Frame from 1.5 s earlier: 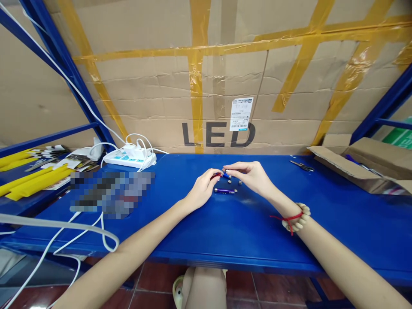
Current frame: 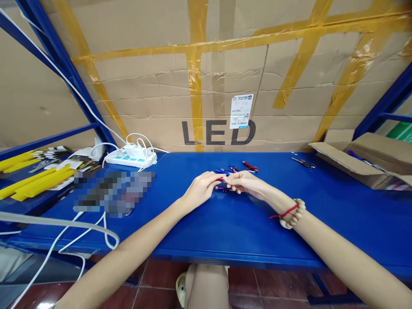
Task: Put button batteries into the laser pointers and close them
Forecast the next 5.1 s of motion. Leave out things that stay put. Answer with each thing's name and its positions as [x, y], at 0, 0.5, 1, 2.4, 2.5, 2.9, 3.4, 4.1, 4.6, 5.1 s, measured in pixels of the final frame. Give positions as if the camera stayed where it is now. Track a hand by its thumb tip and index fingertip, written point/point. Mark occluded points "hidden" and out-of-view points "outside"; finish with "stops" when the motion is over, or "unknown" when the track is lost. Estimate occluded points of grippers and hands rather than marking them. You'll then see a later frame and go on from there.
red laser pointer: [220, 179] [215, 178] [215, 181] [215, 182] [216, 181] [212, 176] [216, 181] [215, 178] [219, 183] [220, 186]
left hand: [219, 180]/[228, 178] [221, 179]/[225, 180] [219, 181]/[218, 185] [220, 183]/[223, 182] [220, 182]/[226, 180] [218, 175]/[223, 175] [222, 182]/[220, 184] [222, 178]/[226, 179] [226, 184]/[224, 193] [224, 189]/[224, 189]
right hand: [220, 181]/[226, 186] [224, 177]/[225, 177] [220, 179]/[223, 184] [221, 184]/[225, 187] [221, 182]/[224, 186] [224, 176]/[223, 173] [224, 178]/[225, 179] [223, 176]/[224, 174] [226, 181]/[228, 180] [223, 188]/[227, 187]

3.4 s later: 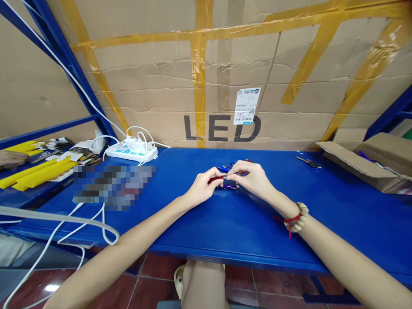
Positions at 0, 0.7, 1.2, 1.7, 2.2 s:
left hand: [223, 179]/[222, 182] [223, 175]/[227, 176] [227, 182]/[225, 191] [225, 187]/[225, 187] [222, 176]/[228, 175]
right hand: [225, 175]/[227, 176] [225, 173]/[226, 172] [228, 178]/[230, 177] [225, 185]/[229, 185] [222, 175]/[227, 179]

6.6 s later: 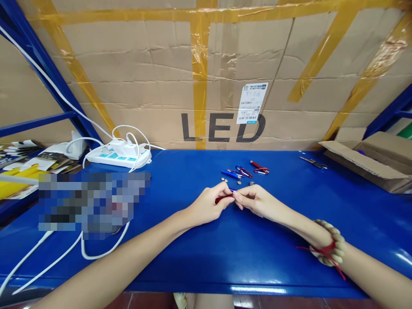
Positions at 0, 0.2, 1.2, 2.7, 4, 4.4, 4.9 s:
red laser pointer: [224, 197] [225, 196] [223, 192] [220, 185] [223, 187] [224, 187] [227, 194]
left hand: [233, 198]/[230, 202] [234, 196]/[237, 196] [233, 191]/[235, 195] [228, 184]/[229, 180] [230, 185]/[227, 183] [231, 186]/[228, 184] [237, 194]/[235, 192]
right hand: [231, 193]/[243, 210] [231, 192]/[241, 209] [238, 192]/[237, 189] [258, 171]/[260, 173] [236, 178]/[228, 174] [243, 171]/[232, 171] [242, 173]/[233, 172]

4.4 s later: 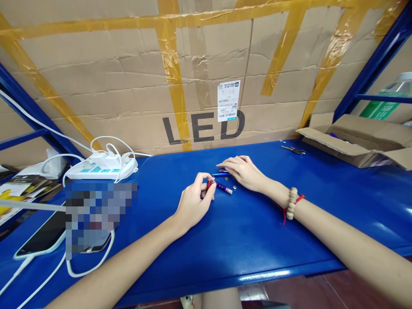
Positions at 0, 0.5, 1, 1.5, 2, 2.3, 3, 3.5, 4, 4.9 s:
red laser pointer: [209, 185] [213, 192] [212, 192] [212, 192] [212, 193] [212, 190] [210, 186] [217, 189] [218, 192] [218, 187]
left hand: [215, 184]/[213, 182] [222, 190]/[220, 189] [221, 190]/[219, 188] [222, 190]/[220, 187] [222, 191]/[220, 189] [219, 190]/[221, 189] [216, 186]/[219, 183] [218, 190]/[224, 188] [219, 196]/[225, 188] [218, 189]/[223, 185]
right hand: [227, 168]/[217, 169] [226, 170]/[219, 170] [223, 176]/[217, 173] [224, 174]/[222, 174] [224, 172]/[224, 174] [225, 172]/[224, 175] [221, 180]/[217, 173] [223, 188]/[224, 186] [223, 196]/[227, 194] [222, 187]/[225, 189]

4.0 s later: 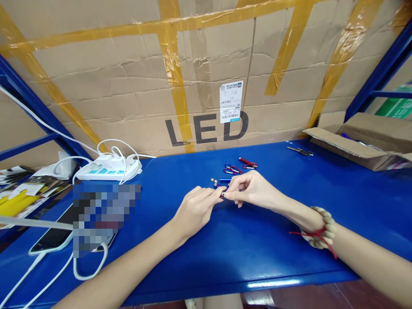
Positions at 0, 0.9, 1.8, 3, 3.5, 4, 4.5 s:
red laser pointer: [219, 196] [230, 194] [210, 189] [192, 197] [200, 197] [214, 193] [222, 195]
left hand: [220, 199]/[226, 192] [219, 192]/[225, 188] [211, 182]/[211, 190] [215, 184]/[208, 188] [217, 185]/[210, 190] [216, 186]/[217, 185] [218, 187]/[218, 185]
right hand: [224, 200]/[228, 198] [223, 191]/[226, 193] [238, 171]/[237, 173] [218, 197]/[214, 194] [223, 187]/[219, 187] [223, 183]/[217, 177] [219, 187]/[210, 178]

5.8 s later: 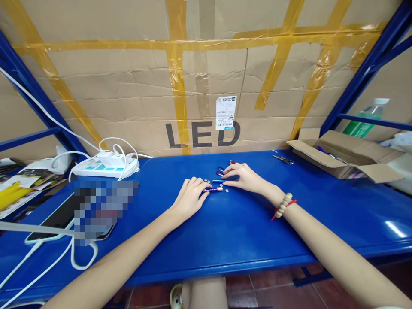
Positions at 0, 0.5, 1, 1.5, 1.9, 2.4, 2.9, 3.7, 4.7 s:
blue laser pointer: [217, 181] [211, 186] [205, 179] [206, 188] [209, 188] [208, 185] stops
silver button battery: [227, 190] [227, 190] [227, 190] [225, 191] [222, 192] [224, 189] [217, 182] [209, 185] hidden
left hand: [209, 191]/[212, 189] [209, 183]/[212, 182] [207, 181]/[203, 182] [211, 181]/[203, 182] [216, 187]/[209, 180] [216, 193]/[221, 190] [209, 185]/[215, 176] [211, 189]/[214, 169] [209, 183]/[213, 184]
right hand: [224, 182]/[222, 178] [211, 189]/[210, 185] [229, 167]/[228, 167] [225, 193]/[225, 190] [222, 192]/[224, 190] [225, 190]/[224, 188] [218, 184]/[217, 185] [212, 187]/[209, 188] [217, 182]/[218, 183]

